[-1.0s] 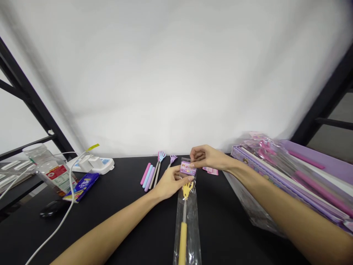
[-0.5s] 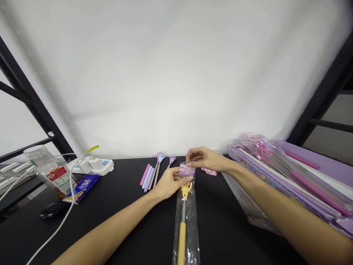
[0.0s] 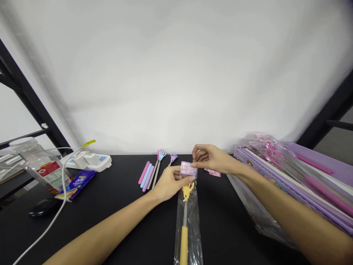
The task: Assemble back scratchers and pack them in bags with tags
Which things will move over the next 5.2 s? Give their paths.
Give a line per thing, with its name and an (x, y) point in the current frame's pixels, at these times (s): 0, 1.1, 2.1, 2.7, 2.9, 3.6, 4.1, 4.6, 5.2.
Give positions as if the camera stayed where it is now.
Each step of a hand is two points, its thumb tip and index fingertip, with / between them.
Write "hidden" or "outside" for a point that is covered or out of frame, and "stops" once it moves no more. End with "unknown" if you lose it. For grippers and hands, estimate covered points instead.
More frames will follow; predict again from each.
yellow back scratcher in tagged bag: (186, 219) (331, 172) (289, 164) stops
telescopic back scratcher with purple claw: (172, 162) (172, 162) (172, 162) (172, 162) (172, 162) (166, 175) (179, 169) (184, 168) (182, 156)
small stack of pink tags: (213, 172) (213, 172) (216, 169) (214, 167) (212, 168) (203, 169) stops
left hand: (198, 178)/(196, 173) (293, 176)/(288, 167) (223, 177)/(211, 164) (218, 173)/(212, 166) (212, 162)/(208, 159) (147, 172)/(150, 168) (156, 174)/(152, 176) (153, 177)/(151, 177) (159, 171)/(156, 171)
right hand: (191, 167)/(196, 160) (304, 168)/(308, 163) (235, 167)/(234, 163) (231, 179)/(228, 172) (222, 170)/(221, 166) (166, 171)/(169, 173) (180, 168)/(177, 165) (183, 166)/(181, 161) (181, 158)/(186, 148)

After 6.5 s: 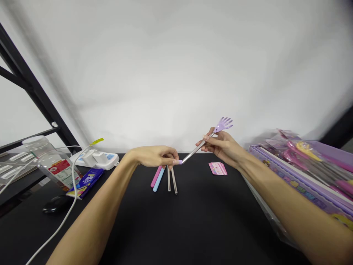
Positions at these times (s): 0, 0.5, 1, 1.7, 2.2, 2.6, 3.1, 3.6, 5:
telescopic back scratcher with purple claw: (206, 141) (205, 147) (202, 149) (206, 151) (212, 153) (205, 152) (205, 153) (210, 160) (183, 149)
purple handle grip: (175, 162) (175, 162) (178, 157) (172, 151) (186, 150) (182, 153) (183, 155) hidden (126, 142)
left hand: (184, 165)/(179, 168) (182, 167)/(178, 170) (187, 162)/(184, 162) (181, 154)/(173, 160) (192, 152)/(186, 157) (192, 159)/(182, 164) (193, 158)/(180, 164) (197, 160)/(190, 162) (181, 151)/(178, 153)
right hand: (202, 138)/(208, 139) (206, 144)/(213, 145) (202, 148)/(210, 148) (209, 155)/(215, 160) (210, 154)/(215, 161) (208, 157)/(211, 161) (206, 157)/(217, 162) (209, 160)/(219, 167) (201, 160)/(219, 161)

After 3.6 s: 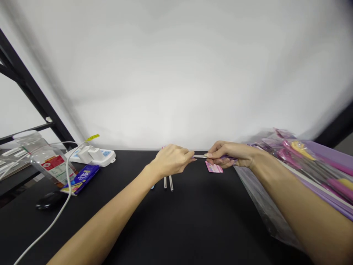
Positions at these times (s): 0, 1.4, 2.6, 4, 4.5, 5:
telescopic back scratcher with purple claw: (205, 157) (176, 147) (137, 140) (169, 134) (179, 137) (197, 147)
purple handle grip: hidden (121, 139) (32, 130) (92, 118) (118, 126) (173, 145)
left hand: (194, 158)/(186, 159) (178, 148)/(175, 150) (180, 146)/(177, 149) (167, 134)/(167, 137) (160, 134)/(161, 137) (161, 141)/(162, 142)
right hand: (206, 158)/(214, 165) (197, 158)/(215, 159) (200, 150)/(215, 153) (212, 151)/(229, 151) (211, 151)/(225, 152) (210, 151)/(221, 154)

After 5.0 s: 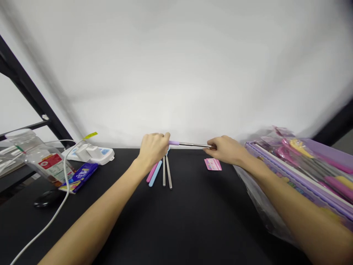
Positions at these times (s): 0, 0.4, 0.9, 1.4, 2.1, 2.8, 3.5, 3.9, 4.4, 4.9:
telescopic back scratcher with purple claw: (196, 145) (198, 150) (185, 143) (167, 137) (164, 137) (168, 140) (183, 143) (196, 143) (196, 150) (185, 142)
purple handle grip: (172, 143) (189, 148) (137, 136) (103, 130) (90, 129) (98, 135) (130, 140) (167, 140) (186, 148) (139, 136)
left hand: (160, 139)/(161, 141) (180, 148)/(180, 150) (161, 139)/(161, 140) (166, 137)/(167, 138) (164, 137)/(164, 140) (167, 139)/(175, 133) (167, 142)/(168, 142) (162, 140)/(160, 142) (178, 147)/(177, 150) (166, 141)/(165, 142)
right hand: (209, 150)/(220, 152) (197, 152)/(205, 156) (196, 146)/(213, 154) (199, 144)/(216, 150) (211, 145)/(224, 147) (212, 146)/(224, 148) (210, 147)/(220, 151) (208, 147)/(218, 152) (196, 152)/(201, 158) (200, 146)/(214, 153)

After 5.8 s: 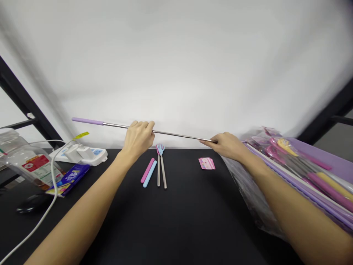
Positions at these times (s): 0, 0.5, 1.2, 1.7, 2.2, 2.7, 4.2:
telescopic back scratcher with purple claw: (163, 132) (162, 134) (186, 149) (193, 148) (195, 150) (201, 157) (203, 161)
purple handle grip: (88, 121) (82, 121) (142, 149) (169, 144) (182, 150) (185, 156) (185, 160)
clear plastic bag: hidden hidden hidden hidden hidden (255, 187) (253, 178)
left hand: (148, 130)/(149, 131) (153, 134)/(154, 133) (176, 150)/(178, 149) (162, 144)/(159, 148) (183, 155)/(179, 150) (185, 157)/(179, 157) (187, 161)/(182, 167)
right hand: (201, 141)/(220, 151) (203, 145)/(218, 151) (190, 151)/(198, 157) (198, 152)/(206, 157) (192, 153)/(202, 156) unknown

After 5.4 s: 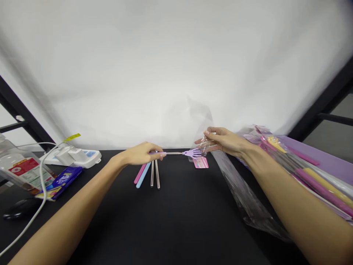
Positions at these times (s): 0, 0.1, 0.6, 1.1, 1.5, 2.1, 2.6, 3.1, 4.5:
telescopic back scratcher with purple claw: (179, 153) (179, 153) (179, 147) (181, 143) (188, 140) (200, 137) (201, 135) (199, 134) (196, 127)
purple handle grip: (159, 154) (159, 154) (159, 149) (164, 149) (171, 151) (179, 150) (184, 146) (184, 153) (187, 152)
clear plastic bag: (202, 125) (202, 124) (201, 125) (207, 129) (195, 138) (199, 137) (195, 139) (192, 143) (192, 138)
left hand: (167, 154)/(160, 162) (166, 155)/(160, 163) (166, 150)/(160, 156) (171, 150)/(166, 155) (177, 152)/(180, 153) (181, 153)/(176, 159) (182, 154)/(172, 158) (178, 170)/(178, 158) (188, 160)/(175, 156)
right hand: (202, 133)/(206, 137) (202, 132)/(205, 136) (203, 128)/(204, 135) (200, 133)/(199, 131) (191, 137)/(186, 141) (189, 142)/(186, 140) (191, 134)/(188, 137) (188, 137)/(188, 138) (185, 149)/(186, 140)

